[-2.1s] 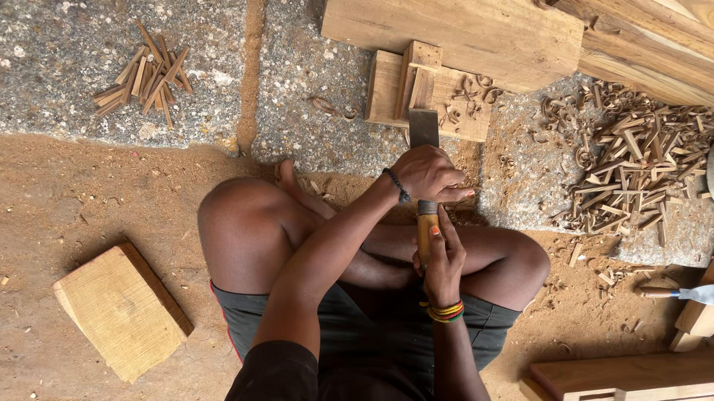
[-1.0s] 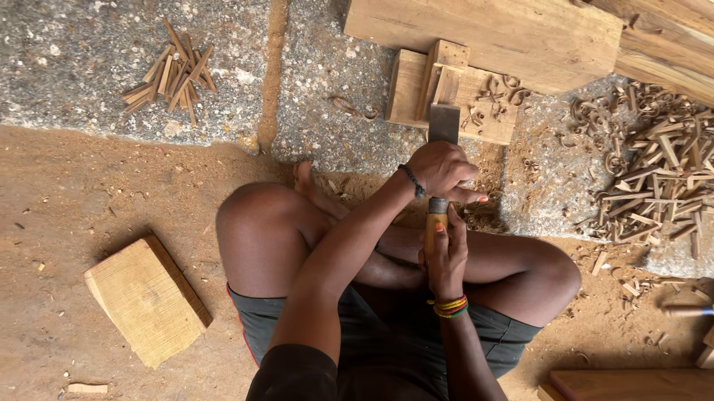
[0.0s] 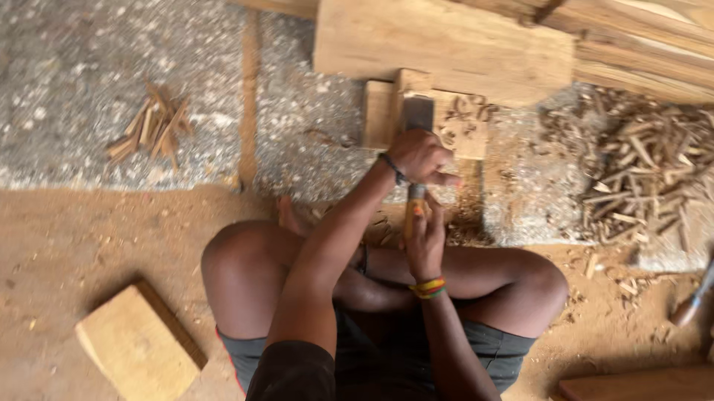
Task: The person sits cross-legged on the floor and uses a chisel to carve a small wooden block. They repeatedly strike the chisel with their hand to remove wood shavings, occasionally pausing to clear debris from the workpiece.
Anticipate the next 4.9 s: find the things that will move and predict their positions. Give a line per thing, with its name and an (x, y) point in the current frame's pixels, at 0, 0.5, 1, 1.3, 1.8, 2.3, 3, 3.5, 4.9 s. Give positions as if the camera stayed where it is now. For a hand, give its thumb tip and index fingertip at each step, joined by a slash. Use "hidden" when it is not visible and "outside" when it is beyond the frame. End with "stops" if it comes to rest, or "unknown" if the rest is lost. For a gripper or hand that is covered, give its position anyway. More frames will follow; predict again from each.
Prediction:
wide chisel with yellow wooden handle: (417, 174) (417, 178) (443, 195) (435, 194) (431, 193) (426, 191) (428, 193) (418, 209) (408, 163)
left hand: (458, 183)/(431, 167) (457, 191)/(439, 175) (396, 140)/(386, 115) (396, 135)/(393, 118) (400, 137)/(386, 105) (400, 143)/(397, 111) (397, 134)/(386, 92) (460, 225)/(441, 203) (452, 166)/(419, 158)
right hand: (420, 212)/(425, 194) (423, 216)/(424, 197) (445, 229)/(446, 212) (439, 230)/(439, 212) (436, 228)/(435, 210) (432, 225)/(431, 209) (434, 227)/(434, 210) (428, 246)/(427, 228) (421, 199)/(417, 188)

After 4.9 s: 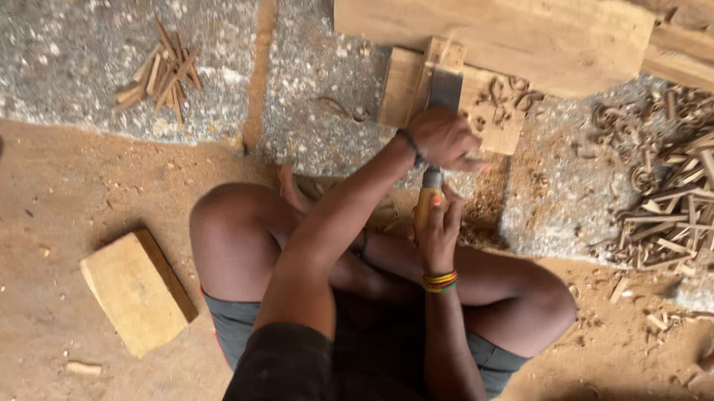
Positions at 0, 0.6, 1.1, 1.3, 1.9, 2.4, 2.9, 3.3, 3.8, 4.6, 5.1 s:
wide chisel with yellow wooden handle: (436, 157) (446, 190) (441, 210) (442, 209) (441, 207) (443, 204) (435, 201) (432, 195) (433, 181) (436, 166) (441, 160)
left hand: (486, 168)/(452, 152) (495, 203)/(471, 186) (490, 212)/(466, 203) (489, 209)/(473, 199) (492, 206)/(467, 199) (491, 203)/(463, 195) (483, 204)/(459, 191) (477, 200)/(448, 187) (483, 190)/(451, 174) (484, 181)/(454, 161) (488, 176)/(461, 156)
right hand: (442, 201)/(441, 187) (450, 236)/(449, 213) (449, 255)/(448, 235) (448, 254)/(446, 235) (449, 251)/(449, 231) (451, 248)/(450, 229) (436, 242)/(437, 226) (431, 233)/(432, 223) (433, 222)/(433, 215) (437, 206)/(438, 193) (440, 198)/(441, 181)

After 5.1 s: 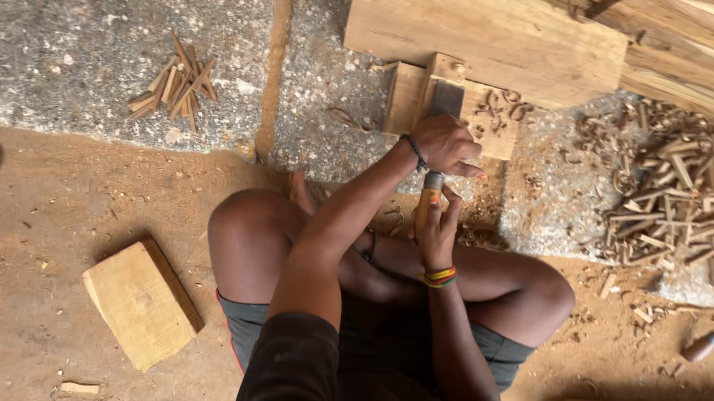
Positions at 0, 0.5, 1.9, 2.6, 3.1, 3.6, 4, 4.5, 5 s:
wide chisel with yellow wooden handle: (436, 163) (470, 193) (465, 216) (447, 208) (443, 202) (444, 166) (452, 174) (453, 214) (454, 205)
left hand: (480, 177)/(453, 160) (443, 131)/(438, 111) (472, 154)/(466, 103) (490, 212)/(460, 202) (481, 204)/(452, 197) (486, 171)/(470, 164) (502, 177)/(490, 172) (498, 219)/(478, 210) (497, 206)/(473, 198)
right hand: (438, 198)/(438, 183) (470, 227)/(463, 223) (471, 254)/(468, 241) (458, 251)/(454, 239) (450, 243)/(449, 233) (447, 202)/(445, 191) (459, 213)/(458, 208) (466, 255)/(462, 241) (468, 251)/(465, 233)

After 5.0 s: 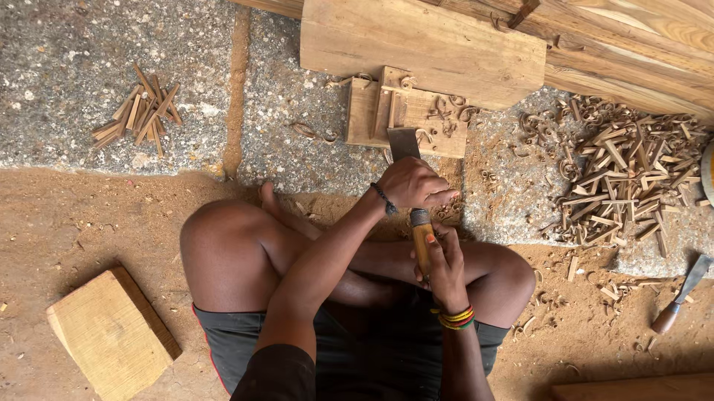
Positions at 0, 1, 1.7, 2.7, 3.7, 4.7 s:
wide chisel with yellow wooden handle: (416, 202) (409, 196) (402, 185) (430, 181) (428, 195) (401, 160)
left hand: (453, 197)/(433, 194) (446, 189)/(420, 189) (438, 184)/(426, 180) (432, 164)/(429, 147) (389, 130)/(377, 99) (446, 161)/(427, 149)
right hand: (433, 239)/(430, 226) (417, 227)/(417, 228) (408, 218)/(408, 211) (430, 216)/(431, 210) (430, 229)/(438, 206) (408, 191)/(413, 169)

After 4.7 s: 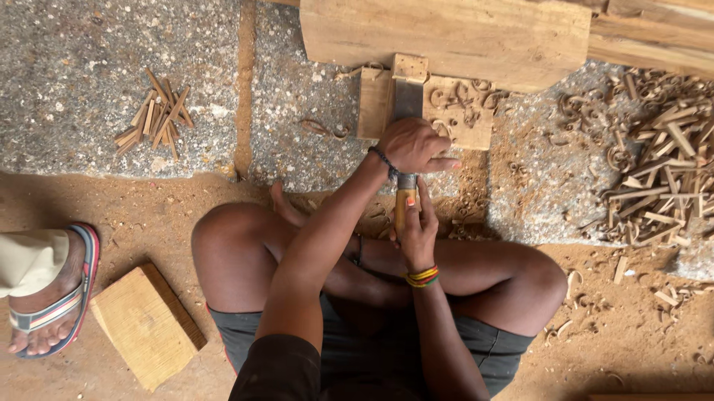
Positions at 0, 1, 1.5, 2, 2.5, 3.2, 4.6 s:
wide chisel with yellow wooden handle: (406, 164) (434, 197) (452, 190) (454, 208) (448, 204) (415, 191) (465, 201)
thin pale wooden strip: hidden (336, 119) (313, 112) (202, 95) (125, 106) stops
left hand: (457, 164)/(437, 151) (348, 109)/(339, 93) (312, 114)/(313, 103) (205, 90)/(203, 89) (175, 104)/(120, 75) (225, 114)/(204, 89) (602, 156)/(610, 150)
right hand: (411, 198)/(419, 174) (431, 233)/(444, 212) (444, 227)/(457, 205) (449, 237)/(460, 218) (442, 232)/(458, 217) (405, 229)/(421, 209) (450, 235)/(463, 218)

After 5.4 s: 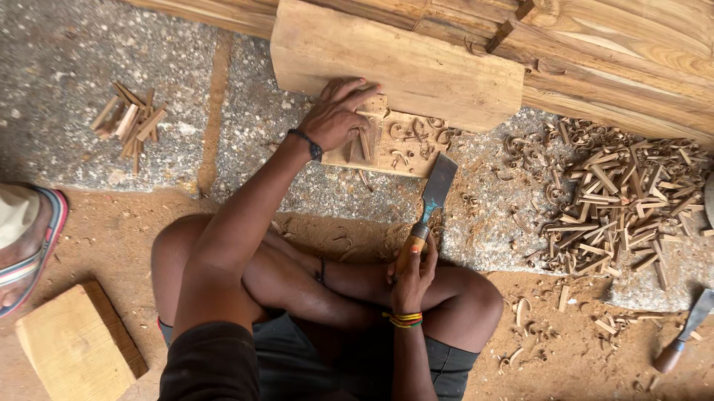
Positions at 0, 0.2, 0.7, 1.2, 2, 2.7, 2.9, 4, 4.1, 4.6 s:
wide chisel with yellow wooden handle: (425, 217) (421, 214) (421, 212) (425, 209) (425, 212) (405, 226) (388, 224) (387, 220) stops
thin brown wooden strip: (365, 143) (363, 144) (365, 138) (364, 133) (374, 128) stops
left hand: (358, 133)/(362, 134) (352, 125)/(367, 131) (364, 157)/(364, 119) (363, 154)/(365, 124) (373, 150)/(369, 122) (417, 200)/(417, 163) (425, 235)/(402, 220) (425, 227)/(396, 220) (424, 227)/(395, 220) (420, 229)/(404, 213)
right hand: (417, 245)/(428, 232) (413, 244)/(425, 229) (413, 240)/(426, 226) (415, 241)/(429, 226) (416, 241)/(430, 226) (405, 259)/(414, 238) (393, 260)/(398, 238) (395, 255)/(398, 235) (395, 255)/(398, 235) (383, 253)/(390, 234)

